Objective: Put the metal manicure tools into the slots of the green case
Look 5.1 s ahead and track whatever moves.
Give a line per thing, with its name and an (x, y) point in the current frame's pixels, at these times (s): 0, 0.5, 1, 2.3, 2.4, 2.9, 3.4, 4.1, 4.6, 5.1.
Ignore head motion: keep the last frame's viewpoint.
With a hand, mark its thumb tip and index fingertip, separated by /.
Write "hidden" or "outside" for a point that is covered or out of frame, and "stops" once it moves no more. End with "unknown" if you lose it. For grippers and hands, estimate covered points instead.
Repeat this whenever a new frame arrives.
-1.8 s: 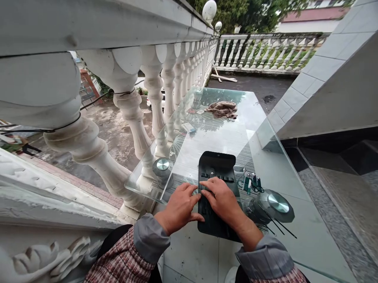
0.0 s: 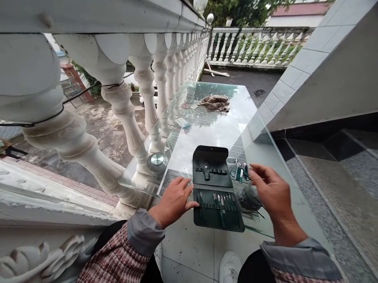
thin green manicure tool: (250, 214) (250, 205) (249, 202) (221, 201) (218, 199) (213, 196) (212, 198) (213, 199) (214, 202) (217, 207)
left hand: (197, 207)/(194, 186) (202, 199)/(203, 183) (200, 197)/(204, 187) (212, 222)/(206, 197) (211, 220)/(206, 197) (211, 219)/(206, 195) (211, 218)/(206, 194) (211, 218)/(206, 195) (211, 217)/(207, 195) (219, 240)/(215, 212)
right hand: (247, 172)/(247, 167) (249, 201)/(251, 206) (247, 197)/(247, 199) (219, 184)/(220, 186) (216, 184)/(218, 185) (210, 183)/(213, 184) (209, 184)/(210, 186) (211, 183)/(208, 178) (212, 187)/(206, 184) (224, 189)/(221, 191)

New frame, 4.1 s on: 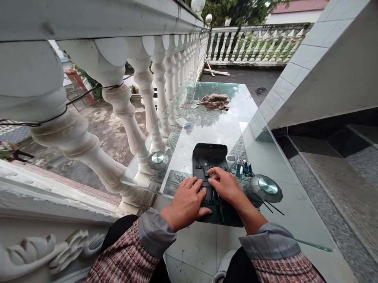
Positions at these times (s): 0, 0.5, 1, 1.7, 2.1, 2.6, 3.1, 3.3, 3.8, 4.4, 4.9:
thin green manicure tool: (211, 194) (211, 197) (214, 201) (202, 192) stops
thin green metal-tipped manicure tool: (268, 207) (268, 207) (268, 207) (268, 207) (268, 207) (268, 207) (263, 207) (261, 206) (253, 195) (241, 183) (215, 188)
left hand: (210, 213)/(205, 191) (210, 213)/(206, 191) (218, 235)/(214, 207) (213, 227)/(214, 211) (214, 220)/(215, 215) (216, 221)/(215, 213) (215, 221)/(216, 212) (215, 220)/(215, 209) (221, 232)/(232, 222) (214, 225)/(215, 214) (213, 223)/(212, 211)
right hand: (210, 180)/(207, 175) (210, 183)/(205, 181) (223, 185)/(220, 187) (227, 189)/(224, 182) (220, 231)/(220, 209) (221, 224)/(219, 207) (251, 214)/(249, 205) (266, 203)/(268, 208) (258, 196)/(259, 200) (242, 184)/(239, 180) (213, 179)/(211, 176)

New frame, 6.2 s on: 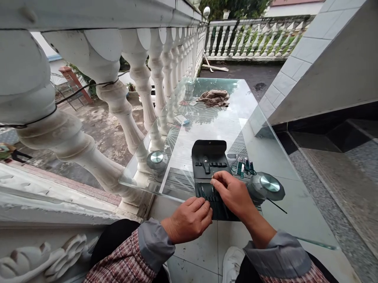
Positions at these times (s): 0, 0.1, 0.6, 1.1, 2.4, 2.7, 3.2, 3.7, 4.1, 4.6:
thin green metal-tipped manicure tool: (213, 193) (214, 195) (217, 206) (216, 205) (212, 192) (211, 193) (212, 193) (213, 192) (227, 192) (230, 205)
left hand: (212, 220)/(213, 212) (213, 221)/(213, 212) (218, 225)/(215, 213) (218, 224)/(215, 214) (212, 221)/(213, 214) stops
right hand: (213, 181)/(213, 183) (219, 187)/(217, 187) (224, 211)/(222, 212) (223, 209)/(221, 215) (212, 181)/(211, 175) (211, 181)/(209, 176) (211, 182)/(207, 173) (212, 180)/(212, 172) (230, 184)/(229, 178) (234, 200)/(236, 208)

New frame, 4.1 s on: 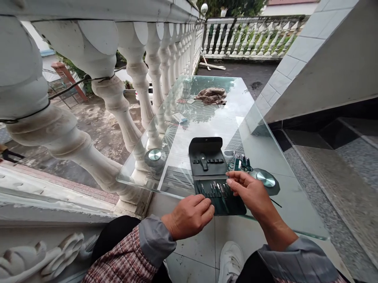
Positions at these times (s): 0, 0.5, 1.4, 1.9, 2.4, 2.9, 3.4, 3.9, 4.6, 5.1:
thin green metal-tipped manicure tool: (225, 188) (225, 199) (225, 204) (220, 207) (224, 219) (228, 225) (227, 215) (209, 184) (205, 188) (206, 190)
left hand: (213, 215)/(213, 209) (220, 213)/(217, 214) (215, 207)/(209, 214) (210, 221)/(204, 215) (207, 216)/(203, 217) (245, 245)/(237, 258) (227, 230)/(220, 233) (202, 207)/(202, 187) stops
right hand: (227, 179)/(226, 174) (231, 195)/(233, 203) (231, 210)/(229, 208) (228, 218)/(222, 206) (239, 241)/(226, 232) (245, 278)/(231, 265) (234, 205)/(237, 216) (211, 169)/(212, 176) (204, 175)/(205, 179) (205, 176)/(205, 177)

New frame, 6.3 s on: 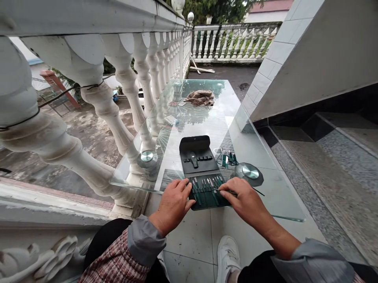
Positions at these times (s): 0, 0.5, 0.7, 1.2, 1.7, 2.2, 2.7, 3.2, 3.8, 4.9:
right hand: (222, 190)/(220, 193) (210, 173)/(213, 173) (208, 173)/(210, 171) (206, 170)/(202, 169) (208, 180)/(206, 182) (220, 178)/(215, 174) (214, 209)/(222, 210) (226, 203)/(224, 197) (225, 206)/(216, 199) (259, 192)/(260, 197)

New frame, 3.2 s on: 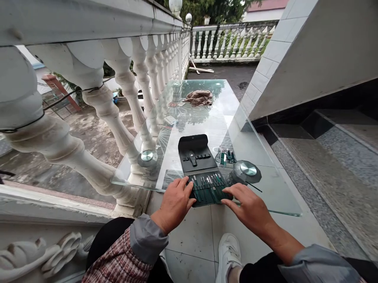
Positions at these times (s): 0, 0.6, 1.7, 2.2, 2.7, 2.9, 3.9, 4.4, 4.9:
long thin green manicure tool: (254, 186) (254, 186) (253, 187) (251, 189) (243, 194) (241, 200) (205, 197) (204, 196) (203, 194)
right hand: (223, 199)/(222, 193) (223, 202)/(214, 196) (256, 188)/(258, 193) (255, 191)/(256, 195) (246, 205)/(246, 197) (252, 207)/(246, 204) (213, 202)/(209, 201) (212, 203)/(208, 203) (207, 202)/(202, 196)

